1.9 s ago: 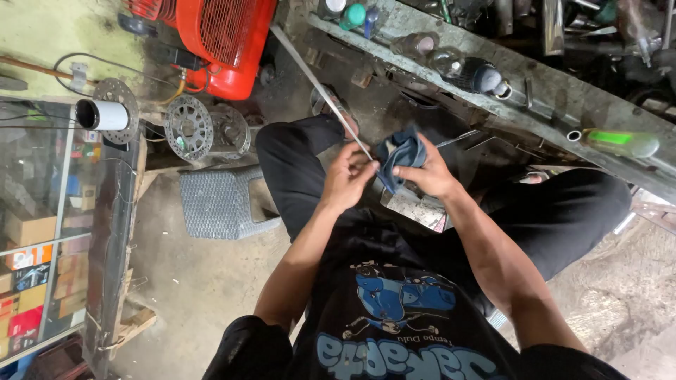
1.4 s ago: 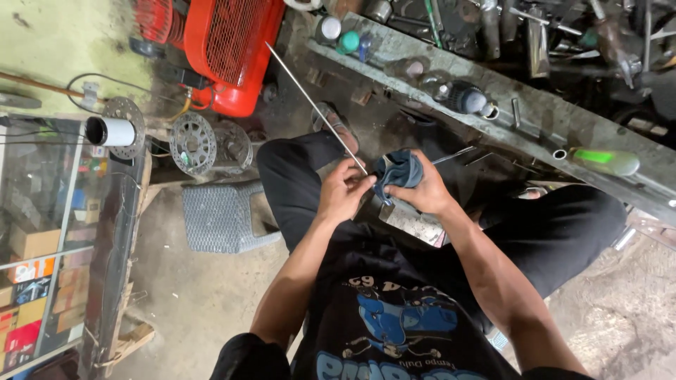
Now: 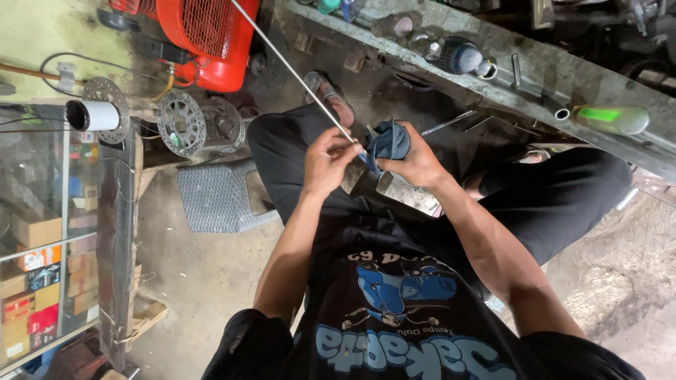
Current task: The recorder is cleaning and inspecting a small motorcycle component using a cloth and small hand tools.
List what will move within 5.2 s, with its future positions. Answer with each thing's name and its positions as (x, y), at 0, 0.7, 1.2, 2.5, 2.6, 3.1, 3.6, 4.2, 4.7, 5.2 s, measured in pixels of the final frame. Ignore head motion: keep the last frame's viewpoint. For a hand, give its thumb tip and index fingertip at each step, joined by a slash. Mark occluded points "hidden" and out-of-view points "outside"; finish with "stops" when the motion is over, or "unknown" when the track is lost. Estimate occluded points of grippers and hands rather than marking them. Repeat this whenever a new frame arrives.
long metal damper rod: (299, 82) (309, 79) (315, 75) (295, 109) (299, 112) (313, 118) (307, 114) (279, 108) (289, 101) (302, 107)
blue cloth rag: (389, 144) (386, 148) (385, 146) (380, 154) (381, 155) (384, 150) (382, 153) (378, 159) stops
left hand: (358, 147)/(351, 132) (354, 145)/(348, 125) (357, 148)/(353, 126) (352, 164)/(348, 147) (356, 168)/(352, 151) (366, 175)/(361, 157) (361, 172)/(356, 153) (345, 166)/(339, 149) (349, 170)/(345, 154) (358, 175)/(353, 156)
right hand: (376, 164)/(385, 128) (374, 167)/(381, 132) (375, 160)/(381, 132) (373, 168)/(376, 140) (373, 169)/(376, 141) (372, 164)/(377, 137) (370, 166)/(375, 137) (370, 173)/(370, 149) (364, 179)/(372, 148) (365, 168)/(370, 146)

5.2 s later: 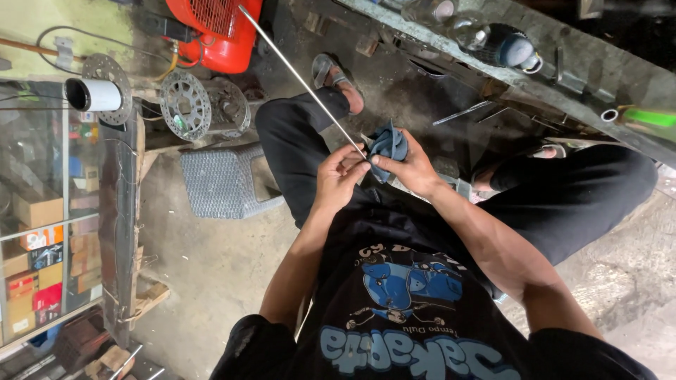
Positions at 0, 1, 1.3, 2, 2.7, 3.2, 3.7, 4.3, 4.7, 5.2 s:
long metal damper rod: (311, 92) (312, 79) (315, 81) (324, 86) (296, 84) (306, 92) (315, 90) (297, 86) (296, 89) (328, 98)
left hand: (367, 166)/(362, 146) (353, 148)/(350, 125) (356, 154)/(353, 133) (362, 161)/(359, 139) (342, 150)/(337, 130) (359, 166)/(353, 146) (362, 165)/(356, 143) (346, 155)/(342, 133) (350, 156)/(343, 135) (371, 167)/(366, 144)
right hand: (375, 160)/(381, 135) (377, 169)/(387, 133) (373, 168)/(391, 131) (370, 158)/(391, 127) (368, 175)/(381, 143) (370, 166)/(387, 134) (374, 163)/(388, 131) (373, 171)/(385, 137) (373, 174)/(392, 136) (378, 160)/(394, 128)

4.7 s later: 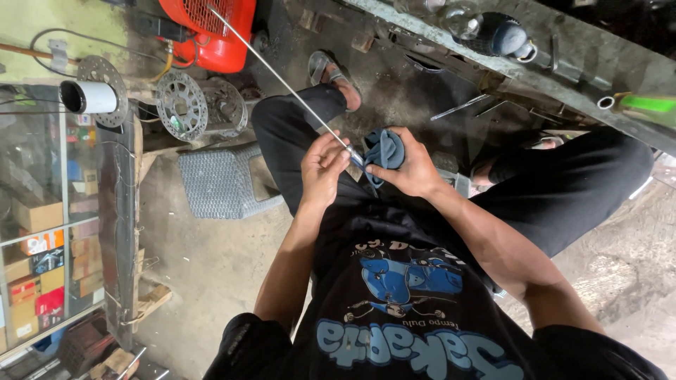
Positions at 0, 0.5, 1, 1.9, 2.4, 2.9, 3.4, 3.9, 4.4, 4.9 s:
long metal damper rod: (288, 88) (321, 96) (287, 88) (302, 102) (316, 95) (295, 84) (279, 94) (295, 105) (302, 100) (274, 98)
blue cloth rag: (384, 152) (390, 141) (388, 150) (392, 144) (394, 141) (395, 141) (388, 148) (387, 144) (385, 140) (386, 149)
left hand: (345, 154)/(337, 133) (367, 164)/(361, 141) (347, 155)/(340, 133) (367, 167)/(359, 148) (373, 168)/(365, 143) (361, 157)/(353, 133) (351, 156)/(341, 138) (359, 163)/(350, 145) (365, 166)/(359, 145) (348, 155)/(338, 135)
right hand: (369, 171)/(386, 132) (373, 157)/(388, 124) (377, 170)/(381, 136) (378, 162)/(389, 126) (380, 162)/(392, 123) (383, 160)/(392, 123) (375, 167)/(386, 130) (371, 162)/(390, 125) (370, 160)/(383, 121) (369, 169)/(386, 133)

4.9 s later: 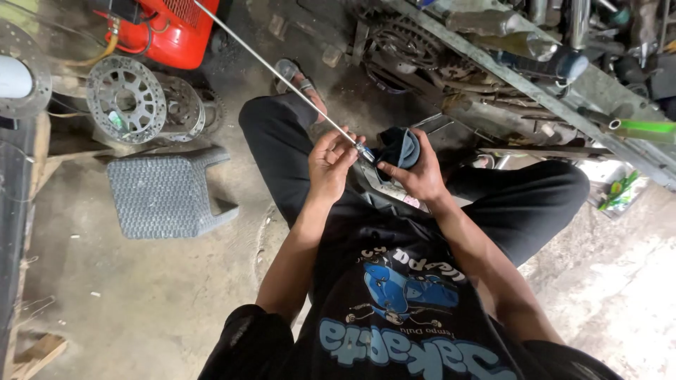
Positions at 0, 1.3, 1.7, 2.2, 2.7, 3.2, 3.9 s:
long metal damper rod: (283, 79) (327, 92) (319, 93) (332, 95) (299, 98) (308, 100) (310, 102)
blue cloth rag: (398, 149) (396, 151) (382, 150) (387, 139) (387, 166) (377, 159) (376, 152)
left hand: (355, 152)/(347, 130) (358, 148)/(351, 120) (349, 152)/(343, 125) (360, 159)/(355, 136) (332, 144)/(325, 121) (336, 153)/(330, 128) (347, 165)/(342, 144)
right hand: (379, 167)/(398, 134) (379, 170)/(399, 131) (363, 172)/(381, 133) (366, 152)/(388, 122) (372, 180)/(386, 152) (362, 178)/(375, 141) (357, 167)/(378, 133)

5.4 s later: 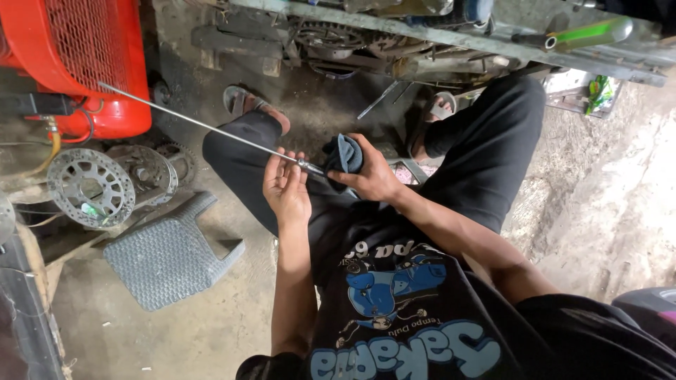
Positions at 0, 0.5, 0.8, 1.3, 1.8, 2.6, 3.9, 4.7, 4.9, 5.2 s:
long metal damper rod: (213, 129) (216, 119) (244, 114) (247, 110) (258, 96) (248, 100) (236, 114) (192, 148) (198, 147) (192, 141)
blue cloth rag: (343, 158) (346, 164) (344, 168) (338, 159) (340, 147) (345, 153) (338, 159) (298, 164) (305, 162) (304, 162)
left hand: (296, 167)/(282, 151) (291, 162)/(287, 148) (295, 159)/(293, 143) (300, 159)/(297, 145) (316, 159)/(311, 146) (311, 150)/(306, 136) (289, 153)/(290, 139) (268, 157)/(278, 161) (266, 156)/(276, 155) (263, 153)/(275, 158)
right hand: (331, 178)/(337, 139) (335, 185)/(339, 147) (336, 188)/(337, 151) (328, 178)/(332, 143) (327, 161)/(335, 129) (346, 161)/(337, 142) (337, 178)/(326, 142) (313, 197)/(275, 131) (376, 129)/(339, 94) (570, 82)/(493, 58)

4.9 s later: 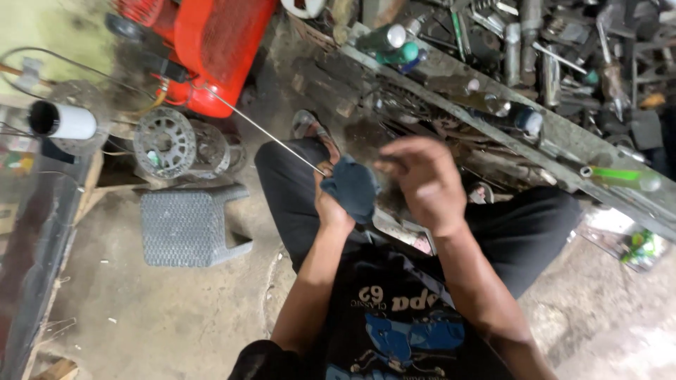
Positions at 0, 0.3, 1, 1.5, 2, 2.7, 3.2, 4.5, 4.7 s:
long metal damper rod: (279, 141) (277, 135) (295, 121) (303, 116) (296, 116) (380, 152) (415, 133) (401, 133) (400, 144)
blue cloth rag: (352, 189) (351, 189) (366, 188) (369, 186) (380, 194) (373, 196) (370, 199) (355, 206) (377, 180)
left hand: (325, 170)/(333, 173) (323, 167)/(330, 175) (346, 168)/(350, 170) (354, 168)/(354, 168) (340, 172)/(356, 169) (351, 216)/(354, 213) (340, 236)/(347, 244) (341, 240)/(337, 226) (330, 249)/(332, 255)
right hand: (426, 186)/(408, 150) (588, 215)/(534, 173) (496, 281)/(475, 252) (493, 279)/(480, 238) (400, 228)/(401, 189) (362, 213)/(368, 176) (374, 207)/(355, 191) (339, 232)/(339, 207) (365, 207)/(355, 173)

